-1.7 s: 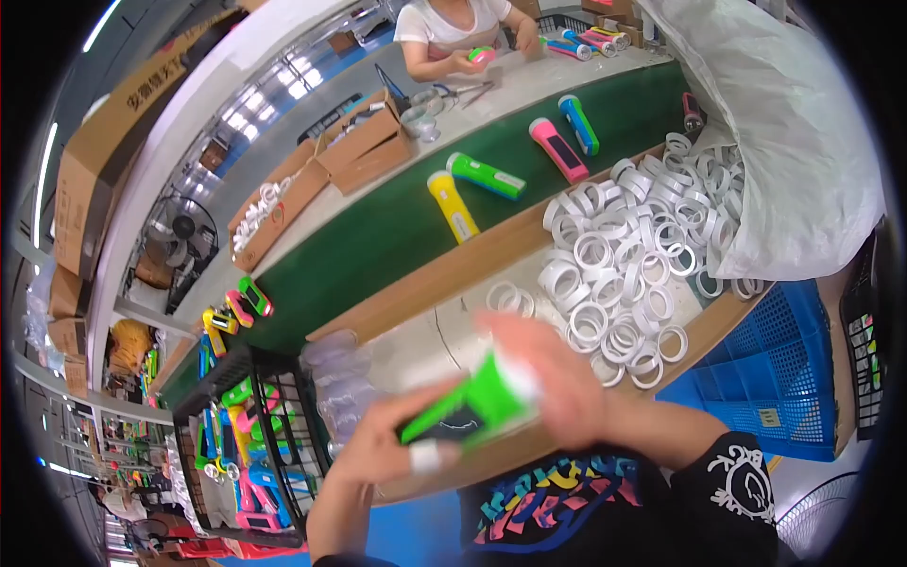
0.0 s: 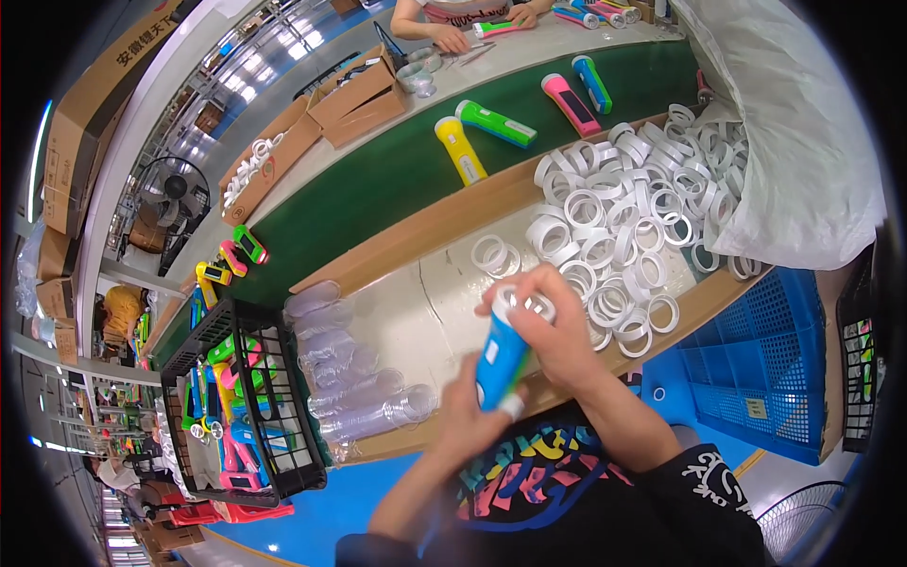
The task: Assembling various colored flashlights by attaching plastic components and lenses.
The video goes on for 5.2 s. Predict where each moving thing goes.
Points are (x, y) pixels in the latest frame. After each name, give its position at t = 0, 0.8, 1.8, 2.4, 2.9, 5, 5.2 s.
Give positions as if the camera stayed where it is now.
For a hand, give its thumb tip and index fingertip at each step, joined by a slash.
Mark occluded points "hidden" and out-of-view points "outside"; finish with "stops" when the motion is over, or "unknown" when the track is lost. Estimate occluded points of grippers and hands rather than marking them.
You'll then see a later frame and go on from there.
green and blue flashlight: (503, 357) (479, 367) (505, 364) (522, 402) (499, 352) (432, 112) (432, 112)
green and pink flashlight: (251, 245) (251, 245) (251, 245) (251, 245) (251, 245) (274, 215) (307, 182)
white plastic ring: (523, 305) (486, 291) (510, 307) (530, 323) (509, 298) (390, 116) (390, 116)
left hand: (527, 401)/(499, 358) (436, 358)/(499, 354) (523, 401)/(506, 369) (499, 443)/(536, 404) (509, 386)/(482, 350) (293, 225)/(284, 215) (290, 223)/(296, 209)
right hand: (516, 304)/(523, 300) (496, 272)/(471, 267) (490, 307)/(499, 291) (543, 293)/(511, 295) (508, 284)/(503, 280) (488, 241)/(449, 255) (490, 238)/(453, 253)

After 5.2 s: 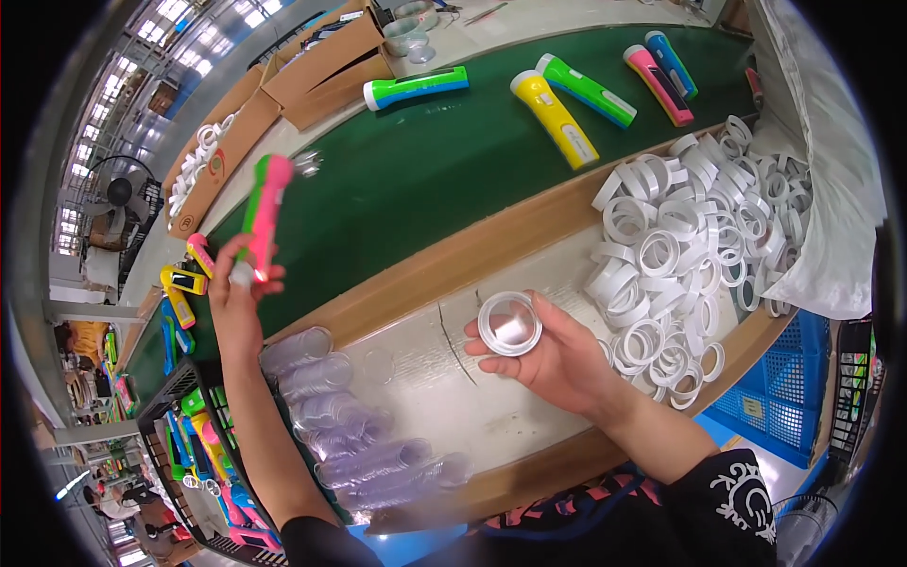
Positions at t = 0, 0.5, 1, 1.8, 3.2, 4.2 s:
green and pink flashlight: (264, 217) (471, 450) (512, 479) (432, 448) (516, 457) (502, 407)
white plastic ring: (509, 323) (535, 305) (528, 313) (516, 349) (571, 403) (592, 347)
clear plastic lens: (509, 323) (535, 305) (528, 313) (516, 349) hidden hidden
left hand: (248, 263)/(252, 238) (409, 512)/(426, 493) (436, 514)/(468, 494) (412, 501)/(422, 491) (468, 487)/(491, 440) (465, 460)/(496, 414)
right hand: (542, 290)/(489, 308) (575, 274)/(525, 262) (562, 280)/(509, 271) (534, 299)/(491, 315) (566, 386)/(525, 382) (576, 354)/(573, 342)

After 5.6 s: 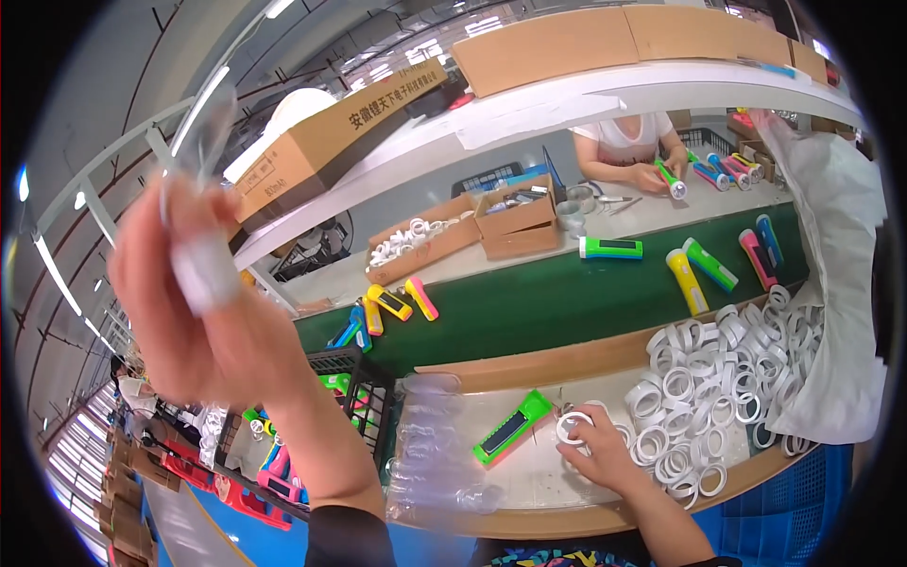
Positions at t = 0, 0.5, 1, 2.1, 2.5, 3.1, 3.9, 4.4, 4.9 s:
green and pink flashlight: (512, 428) (512, 428) (512, 428) (512, 428) (503, 411) (543, 452) (545, 442) (549, 455) (558, 460)
white plastic ring: (574, 428) (579, 420) (611, 393) (583, 408) (595, 401) (584, 404) (592, 417) (599, 431) (610, 423)
left hand: (192, 213)/(173, 183) outside (492, 415)/(511, 402) (507, 421)/(509, 392) (495, 441)/(487, 403) (510, 475)/(535, 440) (506, 466)/(541, 443) (518, 479)/(543, 448) (550, 476)/(551, 442)
right hand: (563, 450)/(575, 439) (571, 440)/(582, 426) (630, 382)/(613, 375) (605, 388)/(579, 406) (620, 385)/(594, 399) (597, 389)/(570, 390) (597, 402)/(574, 405) (602, 400)/(575, 406) (614, 395)/(588, 399)

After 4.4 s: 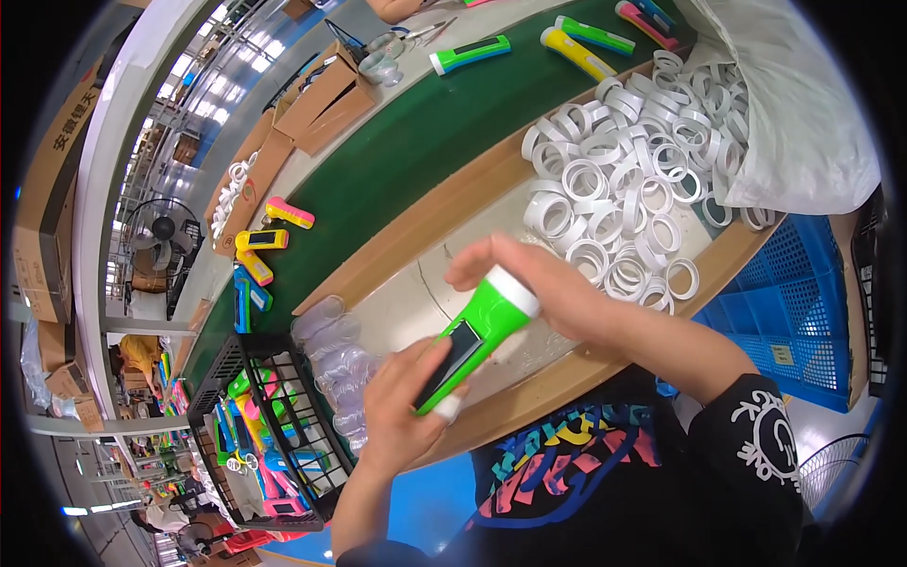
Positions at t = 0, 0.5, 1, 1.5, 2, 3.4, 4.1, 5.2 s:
green and pink flashlight: (472, 342) (488, 339) (489, 436) (497, 340) (522, 351) (550, 358) (556, 373) (501, 342)
white plastic ring: (513, 291) (520, 273) (555, 417) (510, 271) (526, 290) (571, 298) (562, 310) (524, 264)
left hand: (453, 389)/(456, 344) (486, 369)/(467, 323) (486, 457)/(482, 383) (497, 374)/(480, 323) (550, 399)/(517, 348) (566, 409)/(554, 374) (579, 427)/(557, 377) (463, 347)/(503, 334)
right hand: (494, 252)/(466, 272) (508, 237)/(479, 255) (529, 394)/(502, 365) (536, 225)/(495, 247) (523, 283)/(515, 273) (564, 320)/(556, 295) (540, 319)/(529, 290) (561, 263)/(539, 262)

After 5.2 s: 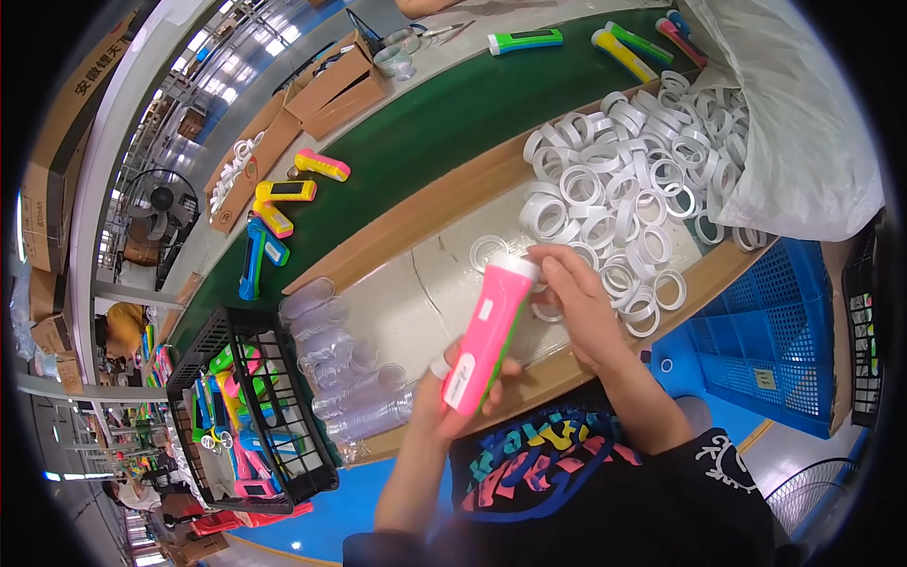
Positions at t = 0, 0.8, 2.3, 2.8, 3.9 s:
green and pink flashlight: (485, 337) (558, 64) stops
pink and yellow flashlight: (322, 164) (322, 164) (322, 164) (322, 164) (396, 218)
white plastic ring: (513, 264) (537, 41) stops
left hand: (447, 337)/(487, 328) (376, 302)/(376, 300) (439, 362)/(456, 333) (445, 281)/(455, 259) (428, 290)/(426, 263)
right hand: (549, 262)/(529, 259) (471, 287)/(468, 273) unknown

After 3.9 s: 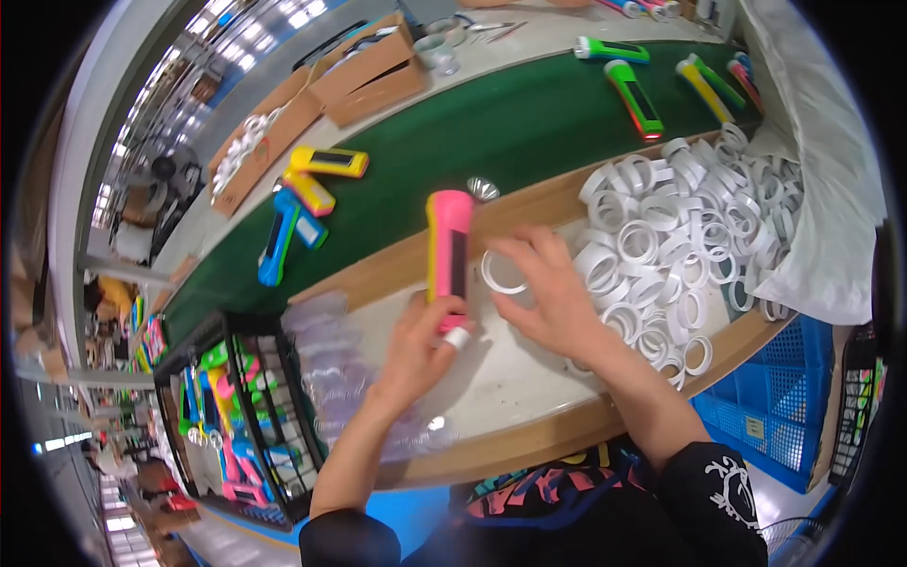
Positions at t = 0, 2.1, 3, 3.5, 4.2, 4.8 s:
pink and yellow flashlight: (449, 262) (419, 350) (473, 453) (463, 434) (504, 388) (520, 444)
white plastic ring: (506, 269) (519, 264) (538, 409) (514, 376) (552, 356) (582, 398)
left hand: (461, 328)/(464, 300) (407, 414)/(388, 336) (431, 474)/(441, 434) (443, 457)/(446, 408) (455, 414)/(483, 385) (477, 442)/(485, 391)
right hand: (505, 295)/(498, 247) (513, 296)/(519, 218) (514, 447)/(479, 372) (513, 370)/(475, 354) (530, 309)/(501, 331) (566, 366)/(527, 343)

